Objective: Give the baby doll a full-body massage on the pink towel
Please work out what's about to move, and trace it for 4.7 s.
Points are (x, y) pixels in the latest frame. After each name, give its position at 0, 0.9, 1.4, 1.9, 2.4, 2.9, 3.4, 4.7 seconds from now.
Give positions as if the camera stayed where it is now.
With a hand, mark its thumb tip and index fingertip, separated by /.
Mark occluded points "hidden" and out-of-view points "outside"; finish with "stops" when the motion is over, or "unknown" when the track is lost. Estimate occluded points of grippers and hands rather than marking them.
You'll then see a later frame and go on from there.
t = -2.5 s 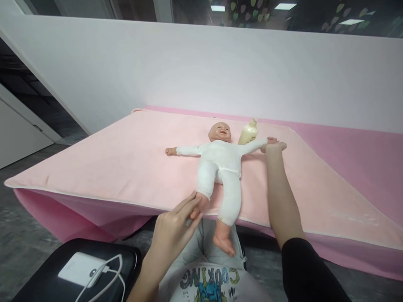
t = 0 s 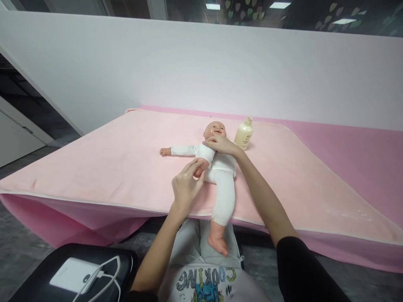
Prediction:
left hand: (201, 171)/(203, 161) (180, 211)/(179, 200) (191, 180)/(174, 160) (207, 164)/(201, 156) (207, 192)/(204, 183) (209, 225)/(208, 213) (212, 174)/(210, 163) (209, 183)/(207, 172)
right hand: (202, 141)/(212, 148) (275, 117)/(268, 123) unknown

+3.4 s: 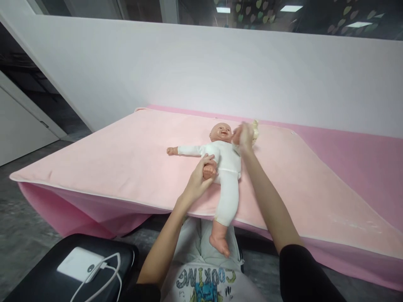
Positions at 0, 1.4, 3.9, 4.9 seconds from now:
left hand: (216, 175)/(215, 164) (212, 184)/(211, 172) (219, 184)/(213, 178) (209, 164)/(208, 169)
right hand: (240, 122)/(237, 130) (253, 120)/(246, 127) (204, 141)/(206, 148) (277, 153)/(274, 150)

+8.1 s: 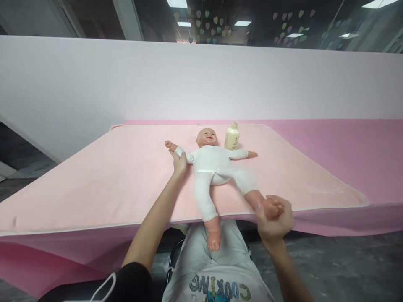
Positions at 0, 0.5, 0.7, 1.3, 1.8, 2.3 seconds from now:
right hand: (257, 201)/(267, 196) (232, 168)/(234, 164) (250, 198)/(259, 192) (218, 162)/(214, 160) (246, 211)/(244, 209) (234, 173)/(233, 169)

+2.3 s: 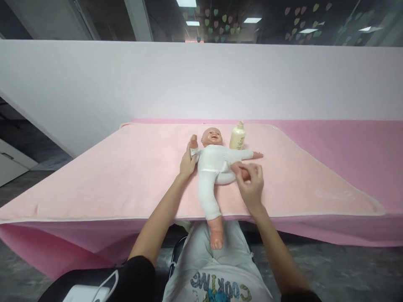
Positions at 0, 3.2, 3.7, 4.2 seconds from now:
left hand: (197, 154)/(190, 143) (197, 153)/(194, 143) (187, 151)/(187, 151) (191, 151)/(191, 150)
right hand: (239, 173)/(238, 169) (243, 196)/(243, 193) (249, 229)/(249, 227) (242, 169)/(239, 169)

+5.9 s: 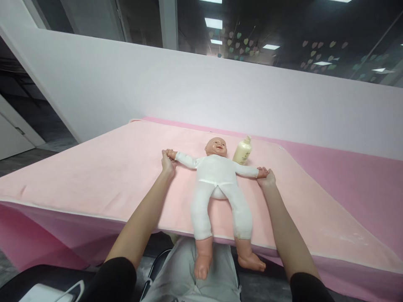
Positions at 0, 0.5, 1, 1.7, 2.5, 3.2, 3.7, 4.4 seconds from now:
left hand: (163, 150)/(172, 150) (168, 149)/(173, 151) (171, 150)/(174, 152) (175, 149)/(174, 151) (163, 148)/(174, 151) (163, 151)/(175, 150) (173, 149)/(176, 153) (175, 148)/(176, 152)

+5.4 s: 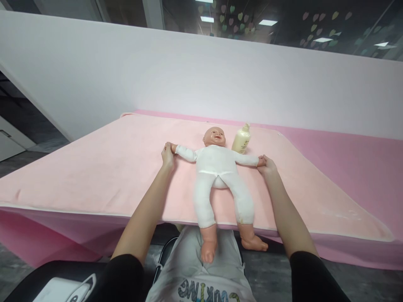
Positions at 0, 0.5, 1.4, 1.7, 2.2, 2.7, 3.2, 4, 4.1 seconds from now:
left hand: (169, 142)/(172, 146) (170, 142)/(173, 145) (158, 145)/(171, 143) (161, 143)/(172, 144) (171, 141)/(173, 145) (177, 142)/(174, 144) (166, 141)/(173, 145) (170, 141)/(174, 146) (174, 141)/(175, 145)
right hand: (261, 156)/(264, 157) (259, 156)/(261, 155) (269, 159)/(267, 159) (268, 158)/(266, 158) (262, 156)/(263, 157) (259, 156)/(262, 155) unknown

